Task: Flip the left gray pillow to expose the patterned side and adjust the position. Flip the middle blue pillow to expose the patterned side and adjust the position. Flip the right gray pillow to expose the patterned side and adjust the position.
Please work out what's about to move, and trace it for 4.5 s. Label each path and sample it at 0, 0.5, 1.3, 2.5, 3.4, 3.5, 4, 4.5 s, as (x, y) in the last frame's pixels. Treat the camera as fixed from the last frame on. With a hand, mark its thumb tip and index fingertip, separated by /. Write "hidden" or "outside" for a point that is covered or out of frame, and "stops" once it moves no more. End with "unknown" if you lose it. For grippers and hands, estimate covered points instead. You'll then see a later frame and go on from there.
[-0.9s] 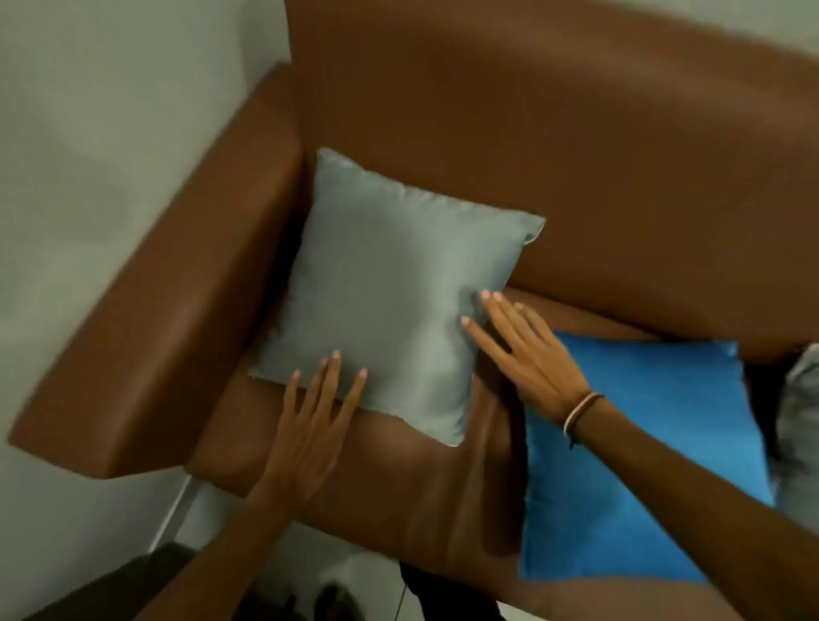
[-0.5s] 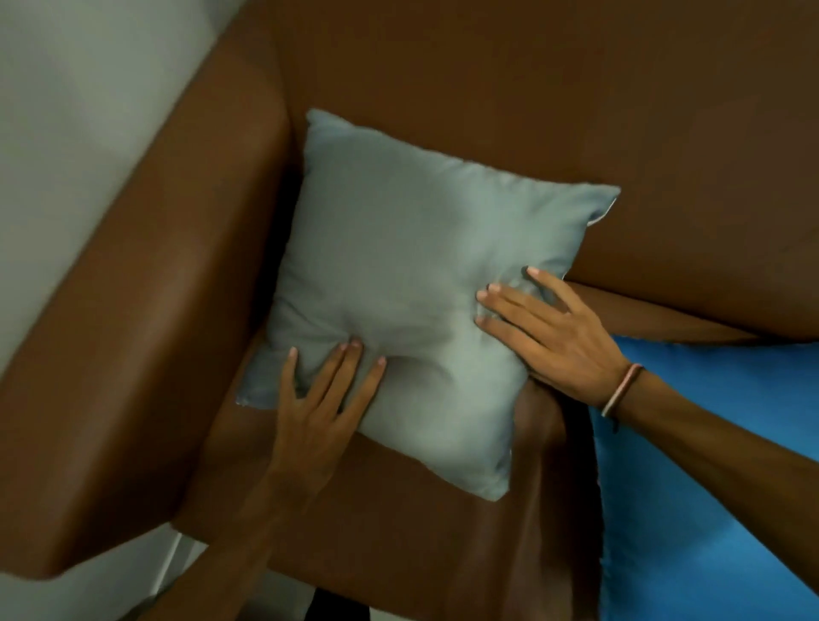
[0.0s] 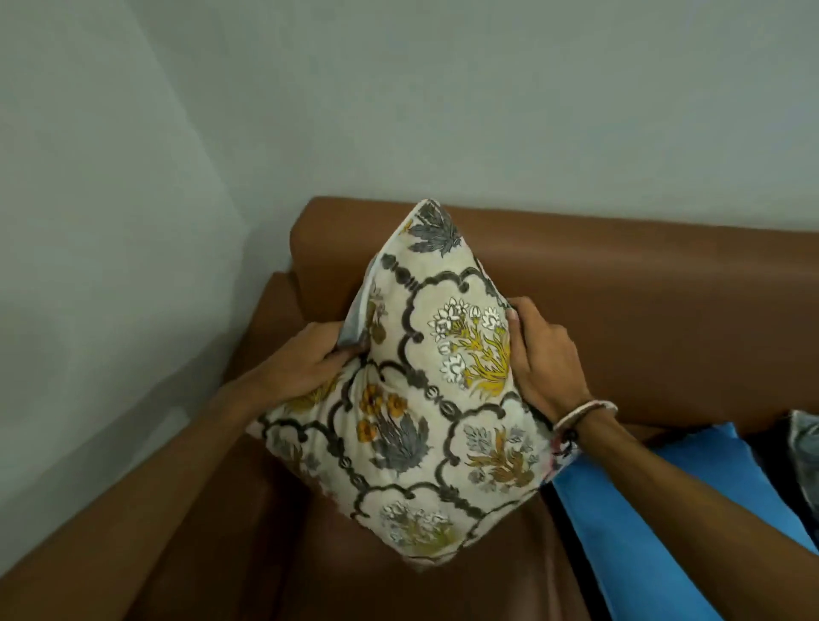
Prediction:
gray pillow with cream floral side: (416, 397) (407, 367) (444, 375) stops
blue pillow with fan-patterned side: (685, 531) (685, 531) (704, 527) (719, 484) (713, 405) stops
gray pillow with cream floral side: (806, 461) (806, 461) (806, 461) (806, 461) outside outside outside outside
left hand: (362, 342)/(366, 345) (355, 324)/(352, 312) (749, 554)/(699, 501) (623, 541)/(638, 447) outside outside outside outside
right hand: (509, 309)/(501, 309) (461, 388)/(490, 332) outside/(793, 536) (815, 561)/outside outside outside outside outside

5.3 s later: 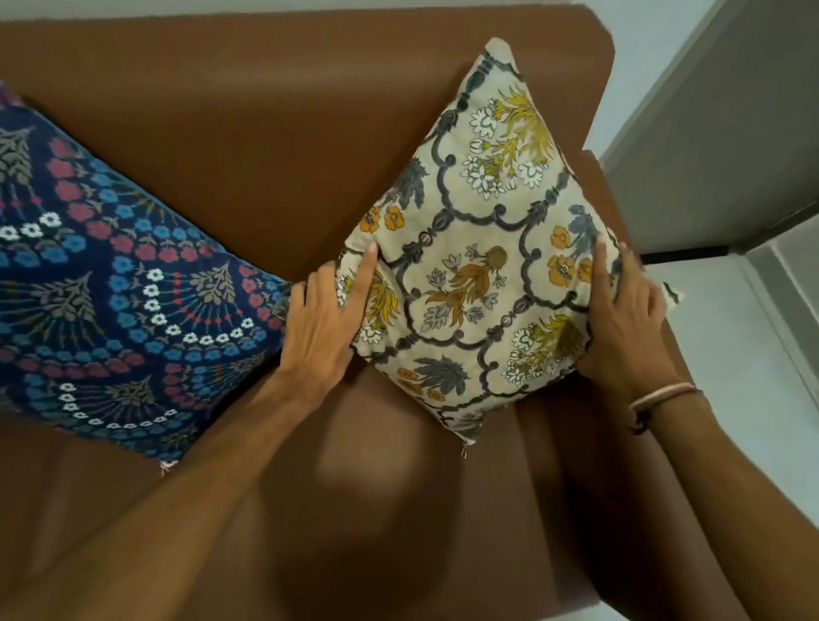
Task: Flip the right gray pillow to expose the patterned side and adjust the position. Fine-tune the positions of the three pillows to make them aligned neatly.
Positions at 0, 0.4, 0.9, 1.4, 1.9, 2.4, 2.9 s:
blue pillow with fan-patterned side: (102, 294) (102, 294) (26, 291) (59, 275) (92, 284) (84, 267) (65, 277)
gray pillow with cream floral side: (486, 256) (461, 219) (447, 223) (452, 237) (382, 265) stops
left hand: (330, 325)/(367, 243) (329, 294)/(343, 215) (228, 356)/(227, 265) (293, 328)/(286, 227) outside outside outside
right hand: (558, 343)/(598, 238) (523, 319)/(580, 218) (355, 313)/(329, 216) (353, 348)/(338, 241) (254, 353)/(226, 232) (250, 315)/(236, 229) (128, 367)/(165, 233)

